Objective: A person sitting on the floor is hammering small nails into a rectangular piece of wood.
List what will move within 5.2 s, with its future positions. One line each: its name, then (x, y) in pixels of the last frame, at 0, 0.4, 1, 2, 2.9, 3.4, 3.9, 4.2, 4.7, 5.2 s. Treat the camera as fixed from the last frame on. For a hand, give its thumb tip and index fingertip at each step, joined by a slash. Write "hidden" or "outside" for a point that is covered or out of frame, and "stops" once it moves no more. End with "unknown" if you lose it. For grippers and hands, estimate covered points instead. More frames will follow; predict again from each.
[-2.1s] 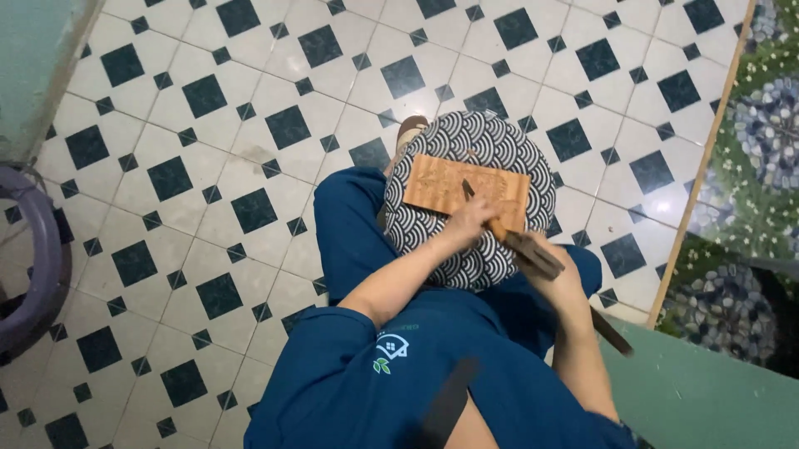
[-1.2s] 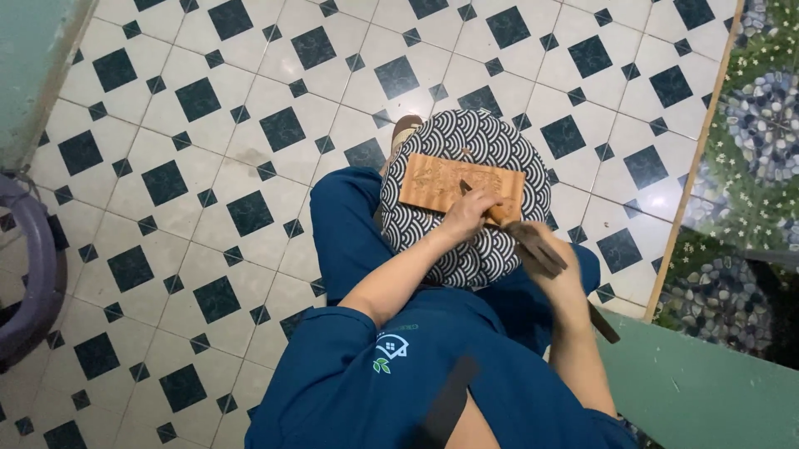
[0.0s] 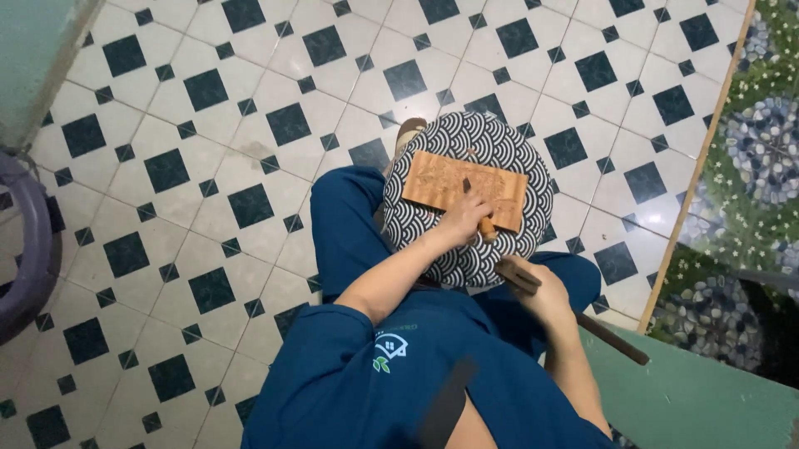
claw hammer: (524, 281) (534, 264) (521, 276) (518, 238) (529, 240) (525, 238) (544, 256) (546, 256) (532, 229) (528, 224)
wooden-handled chisel: (479, 212) (484, 213) (482, 209) (479, 195) (489, 206) (490, 207) (493, 216) (491, 211) (485, 203) (480, 191)
left hand: (485, 213)/(489, 217) (487, 212)/(492, 215) (485, 204)/(489, 205) (485, 199)/(489, 186) (494, 215)/(497, 204) (491, 214)/(494, 202) (500, 224)/(500, 210) (497, 217)/(498, 205) (490, 210)/(495, 195) (486, 207)/(485, 191)
right hand: (499, 283)/(505, 285) (507, 258)/(509, 241) (495, 269)/(499, 259) (494, 238)/(500, 216) (498, 233)/(505, 214) (493, 232)/(508, 232) (518, 255)/(521, 232) (518, 253)/(526, 223) (502, 224)/(515, 205) (498, 213)/(506, 203)

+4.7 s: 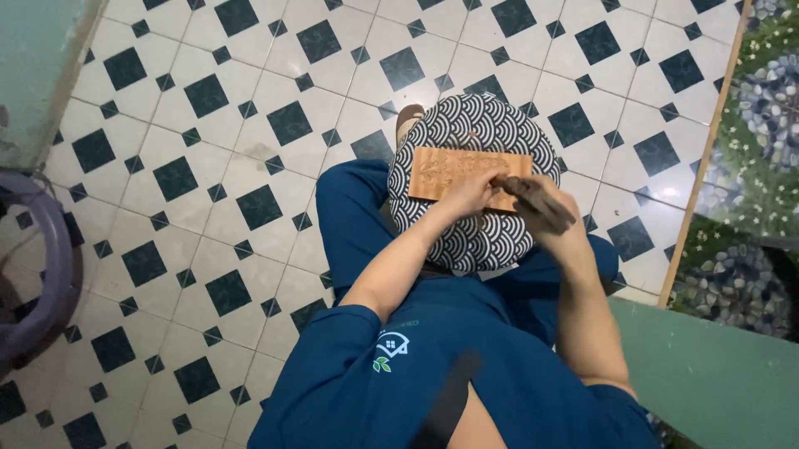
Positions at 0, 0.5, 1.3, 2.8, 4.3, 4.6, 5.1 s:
claw hammer: (543, 205) (538, 199) (550, 194) (531, 186) (521, 194) (542, 185) (547, 186)
wooden-handled chisel: (496, 182) (489, 170) (480, 161) (481, 169) (454, 167) (470, 156) (484, 167)
left hand: (501, 189)/(506, 174) (496, 187)/(494, 170) (491, 170)/(486, 160) (492, 184)/(489, 170) (479, 168)/(467, 162) (492, 165)/(483, 159) (496, 176)/(489, 173)
right hand: (511, 201)/(524, 181) (505, 189)/(513, 178) (522, 194)/(522, 163) (506, 180)/(511, 157) (502, 198)/(505, 183) (510, 188)/(520, 180) (514, 180)/(522, 147)

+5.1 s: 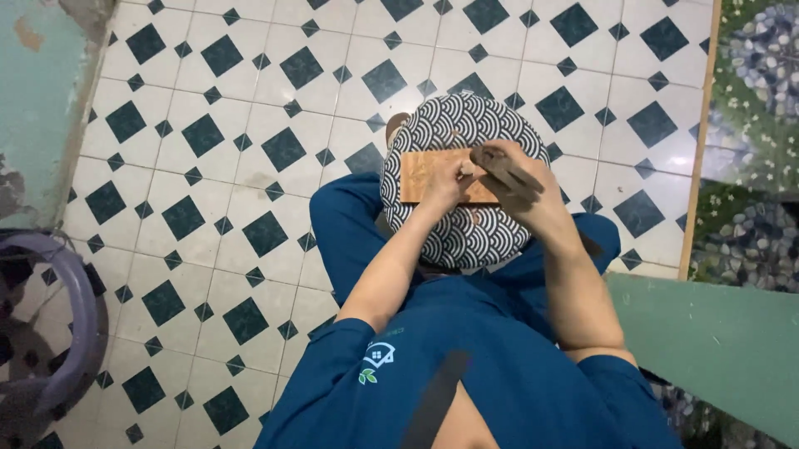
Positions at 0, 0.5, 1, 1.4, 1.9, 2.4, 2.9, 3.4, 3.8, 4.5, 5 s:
claw hammer: (511, 175) (516, 185) (495, 177) (495, 180) (502, 172) (509, 166) (506, 169) (510, 165) (508, 173) (515, 172) (507, 186)
wooden-handled chisel: (463, 170) (420, 161) (462, 176) (463, 178) (463, 169) (472, 163) (471, 165) (475, 165) (473, 169) (476, 167) (470, 169)
left hand: (477, 176)/(469, 174) (449, 149)/(431, 160) (477, 177)/(472, 171) (476, 178)/(475, 171) (472, 183)/(458, 157) (475, 171)/(473, 173) (480, 171)/(471, 172) (479, 170)/(476, 164) stops
right hand: (479, 173)/(481, 141) (495, 185)/(502, 176) (473, 176)/(472, 159) (469, 180)/(476, 167) (469, 179)/(477, 138) (471, 160)/(478, 134) (476, 164)/(486, 145) (474, 163)/(486, 142) (477, 171)/(485, 153) (478, 171)/(486, 148) (476, 178)/(488, 181)

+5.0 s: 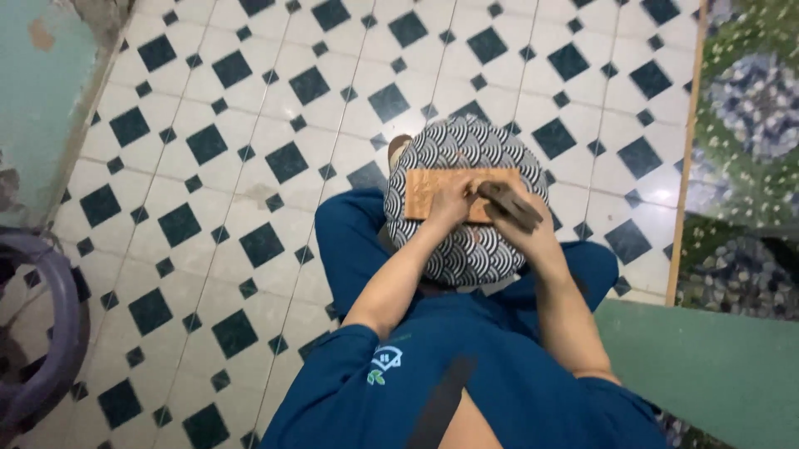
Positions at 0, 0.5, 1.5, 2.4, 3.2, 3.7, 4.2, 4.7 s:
claw hammer: (513, 206) (510, 208) (516, 204) (521, 189) (538, 184) (532, 176) (537, 177) (528, 170)
wooden-handled chisel: (473, 188) (468, 188) (474, 191) (478, 182) (453, 145) (483, 173) (479, 168) (478, 164)
left hand: (483, 190)/(482, 183) (474, 193)/(472, 188) (478, 194)/(477, 188) (485, 191)/(481, 183) (471, 155)/(471, 145) (485, 184)/(491, 174) (488, 180)/(489, 166) (484, 177)/(490, 161)
right hand: (485, 197)/(495, 201) (481, 205)/(491, 197) (486, 196)/(490, 178) (482, 191)/(494, 173) (499, 186)/(507, 161) (484, 171)/(502, 155) (495, 176)/(508, 156) (486, 165)/(499, 152)

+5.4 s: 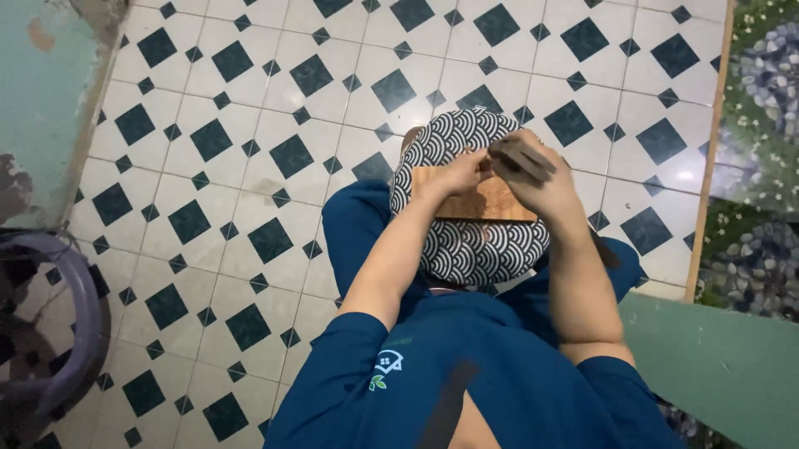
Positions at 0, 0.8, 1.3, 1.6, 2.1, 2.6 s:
claw hammer: (524, 162) (533, 166) (532, 182) (530, 188) stops
wooden-handled chisel: (486, 163) (489, 166) (488, 175) (490, 179) (485, 182) (489, 187)
left hand: (494, 175)/(496, 164) (499, 173)/(502, 165) (496, 183)/(492, 177) (505, 181)/(504, 172) (496, 186)/(500, 172) (499, 196)/(503, 182)
right hand: (492, 165)/(503, 147) (498, 165)/(509, 156) (499, 185)/(505, 164) (496, 180)/(502, 158) (493, 196)/(499, 176) (488, 184)/(500, 187)

